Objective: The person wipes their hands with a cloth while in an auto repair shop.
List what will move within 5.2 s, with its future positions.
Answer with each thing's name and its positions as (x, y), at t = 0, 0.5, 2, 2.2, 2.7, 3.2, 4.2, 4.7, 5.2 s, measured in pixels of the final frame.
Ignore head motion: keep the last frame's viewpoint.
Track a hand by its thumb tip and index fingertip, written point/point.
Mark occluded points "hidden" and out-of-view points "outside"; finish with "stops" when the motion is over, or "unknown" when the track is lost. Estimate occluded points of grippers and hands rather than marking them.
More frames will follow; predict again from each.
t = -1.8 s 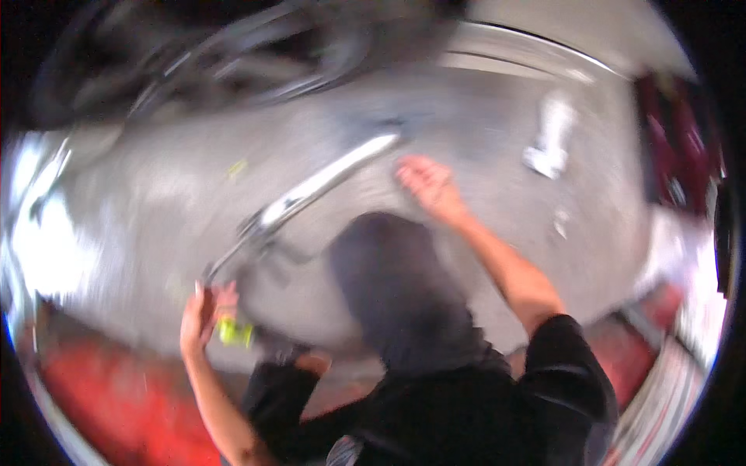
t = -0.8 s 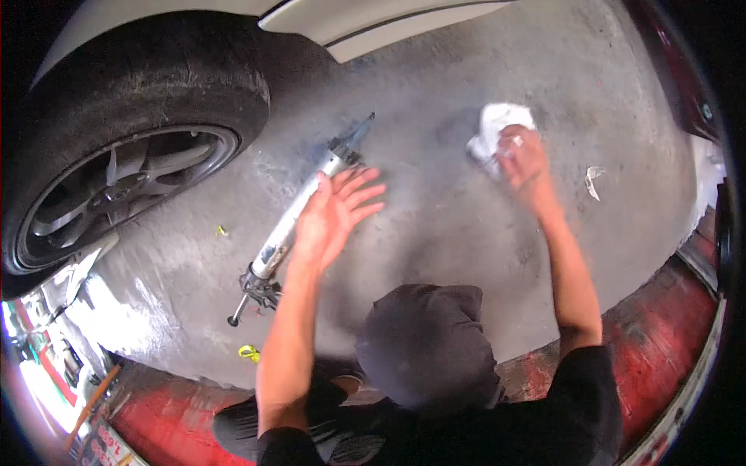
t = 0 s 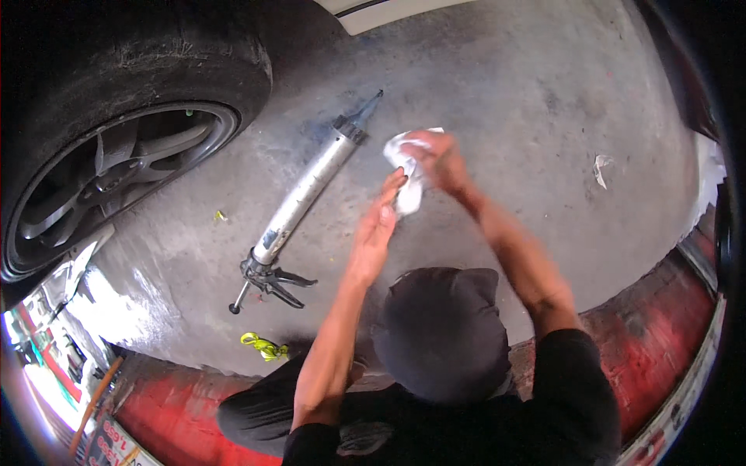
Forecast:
white cloth rag: (407, 165) (397, 185) (461, 220) (414, 191) (412, 175) (391, 207) (394, 226) (391, 223) (397, 219)
left hand: (387, 196)/(392, 176) (399, 203)/(391, 173) (390, 206)/(401, 196) (340, 185)/(334, 170) (394, 178)/(411, 182) (375, 199)/(394, 201) (380, 221)/(390, 208) (395, 218)/(384, 191) (374, 203)/(386, 199)
right hand: (410, 147)/(407, 143) (391, 170)/(384, 163) (527, 142)/(517, 121) (460, 104)/(457, 81) (402, 192)/(395, 183) (392, 214)/(388, 194) (390, 221)/(381, 207) (395, 207)/(385, 207) (381, 219)/(374, 205)

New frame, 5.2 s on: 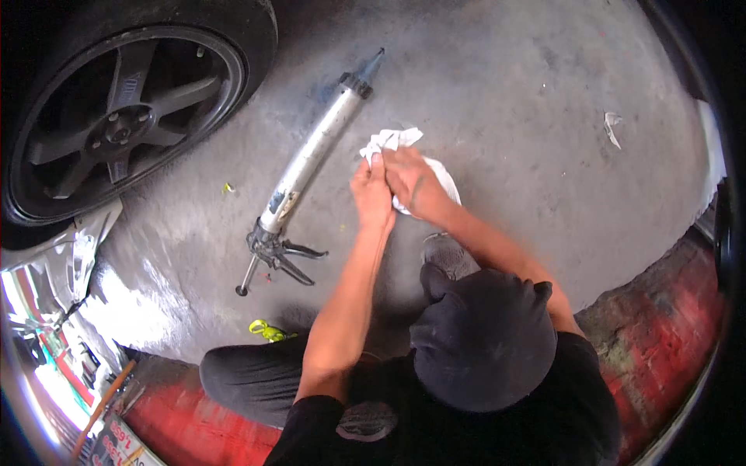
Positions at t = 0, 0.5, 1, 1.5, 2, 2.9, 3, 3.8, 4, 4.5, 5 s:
white cloth rag: (402, 157) (400, 159) (396, 172) (381, 164) (405, 173) (393, 175) (393, 175) (386, 184) (396, 190) (393, 173) (401, 173)
left hand: (380, 155)/(392, 152) (397, 158)/(406, 159) (402, 175)/(396, 151) (394, 204)/(398, 179) (381, 207)/(378, 161) (397, 207)/(392, 180) (395, 207)/(391, 182) (378, 224)/(398, 213) (375, 228)/(398, 214) (387, 210)/(392, 171) (398, 205)/(394, 168)
right hand: (388, 173)/(380, 160) (409, 194)/(405, 174) (396, 178)/(392, 148) (393, 173)/(383, 164) (420, 153)/(412, 151) (401, 161)/(392, 159) (403, 161)/(393, 161) (397, 182)/(390, 175) (393, 180)/(391, 174) (391, 170)/(386, 163) (395, 157)/(390, 160)

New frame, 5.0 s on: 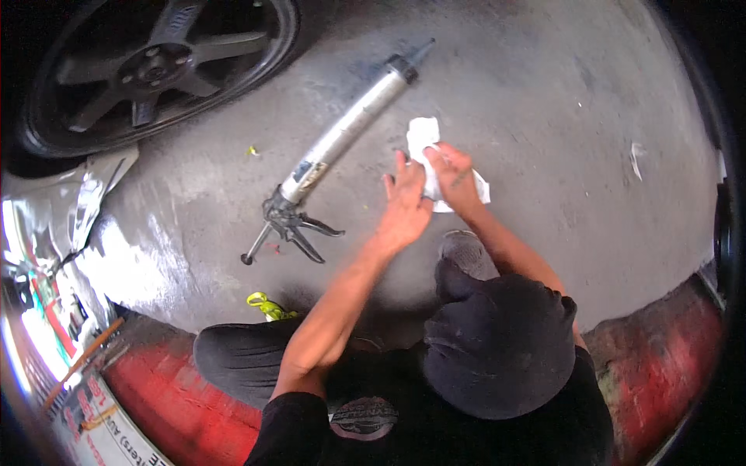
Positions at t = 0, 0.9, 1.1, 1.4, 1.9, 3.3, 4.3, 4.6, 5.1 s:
white cloth rag: (431, 163) (429, 163) (426, 162) (431, 191) (416, 194) (610, 402) hidden hidden hidden
silver caulking gun with black handle: (331, 146) (331, 146) (331, 146) (331, 146) (331, 146) (262, 342) hidden hidden hidden
left hand: (424, 195)/(425, 158) (409, 156)/(411, 151) (411, 159)/(418, 154) (358, 233)/(362, 229) (266, 344)/(265, 344) (199, 405)/(189, 340) unknown
right hand: (429, 147)/(421, 149) (419, 179)/(415, 171) (427, 166)/(416, 145) (428, 158)/(428, 151) (403, 160)/(386, 166) (628, 422)/(642, 398) unknown

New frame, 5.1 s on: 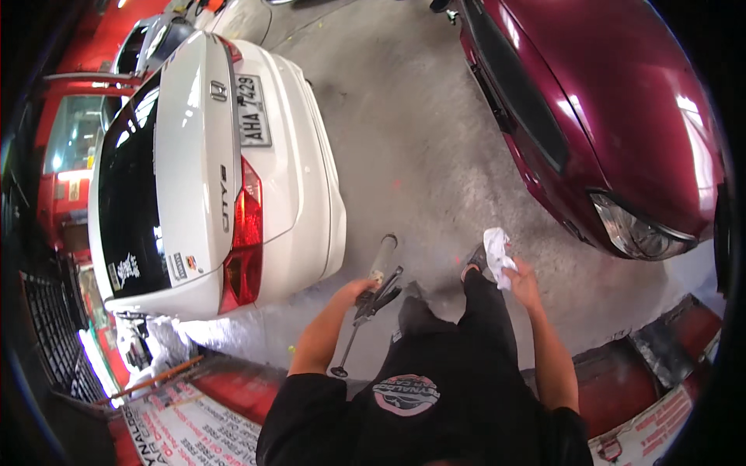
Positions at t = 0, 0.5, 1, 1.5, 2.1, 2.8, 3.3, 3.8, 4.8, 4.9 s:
white cloth rag: (498, 256) (474, 254) (475, 276) (498, 267) (518, 242) (499, 239) (464, 253) (473, 269) (485, 220) (484, 208)
silver caulking gun with black handle: (375, 280) (400, 349) (415, 378) (447, 388) (483, 393) (463, 373) (448, 382) (456, 371) (440, 330) (433, 311)
left hand: (376, 279)/(378, 285) (395, 353)/(402, 356) (416, 385)/(417, 381) (455, 410)/(444, 397) (495, 406)/(483, 396) (470, 378)/(461, 371) (446, 384)/(453, 380) (452, 373)/(457, 375) (436, 328)/(444, 330) (430, 307)/(434, 312)
right hand: (506, 264)/(508, 262) (484, 241)/(486, 235) (474, 255)/(478, 254) (497, 257)/(491, 249) (512, 233)/(505, 230) (495, 224)/(488, 223) (462, 208)/(449, 226) (460, 241)/(473, 247) (478, 195)/(480, 196) (474, 178)/(476, 183)

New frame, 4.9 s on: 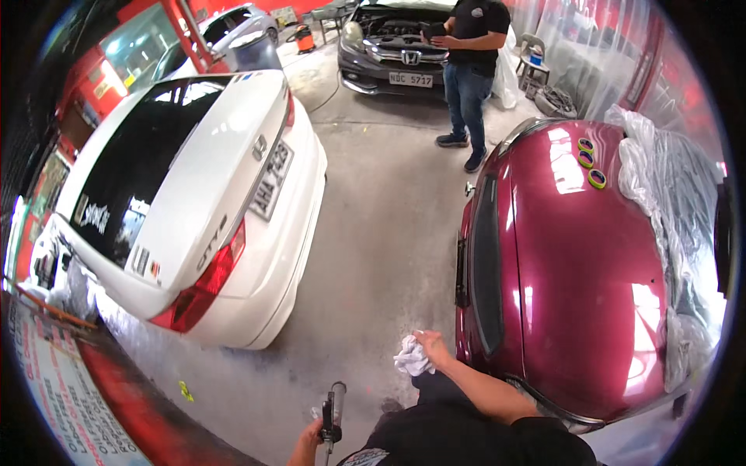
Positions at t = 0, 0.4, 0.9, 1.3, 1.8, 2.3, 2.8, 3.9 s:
white cloth rag: (411, 356) (425, 295) (401, 288) (351, 337) (262, 390) (187, 405) (123, 368) (68, 322)
silver caulking gun with black handle: (333, 416) (336, 354) (323, 386) (331, 449) outside outside (159, 438) (79, 327)
left hand: (332, 412)/(334, 417) (333, 357)/(337, 364) (306, 390)/(316, 393) (330, 451)/(335, 455) outside outside (153, 433)/(159, 434) (78, 327)/(79, 326)
right hand: (414, 332)/(414, 336) (421, 282)/(418, 277) (396, 271)/(391, 272) (338, 332)/(333, 333) (252, 388)/(251, 387) (177, 391)/(181, 392) (119, 361)/(119, 360) (65, 320)/(66, 319)

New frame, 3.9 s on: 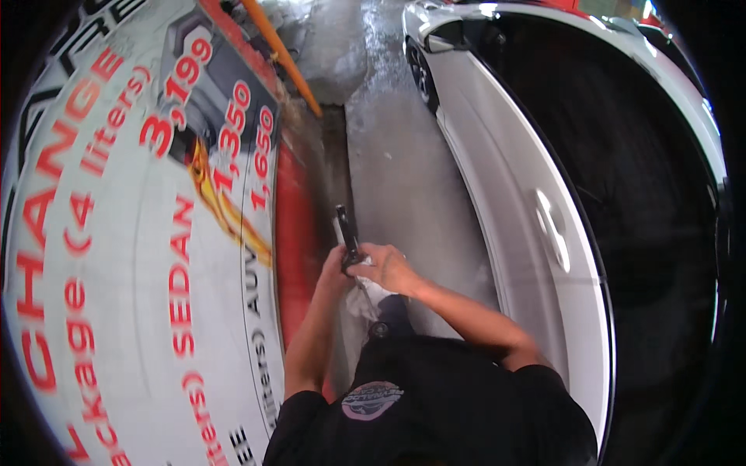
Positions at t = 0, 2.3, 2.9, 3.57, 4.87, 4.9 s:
white cloth rag: (366, 298) outside outside outside outside outside
silver caulking gun with black handle: (350, 248) (305, 4) outside outside outside outside
left hand: (345, 241)/(351, 245) (310, 4)/(312, 3) outside outside outside outside
right hand: (353, 267)/(355, 254) outside outside outside outside outside

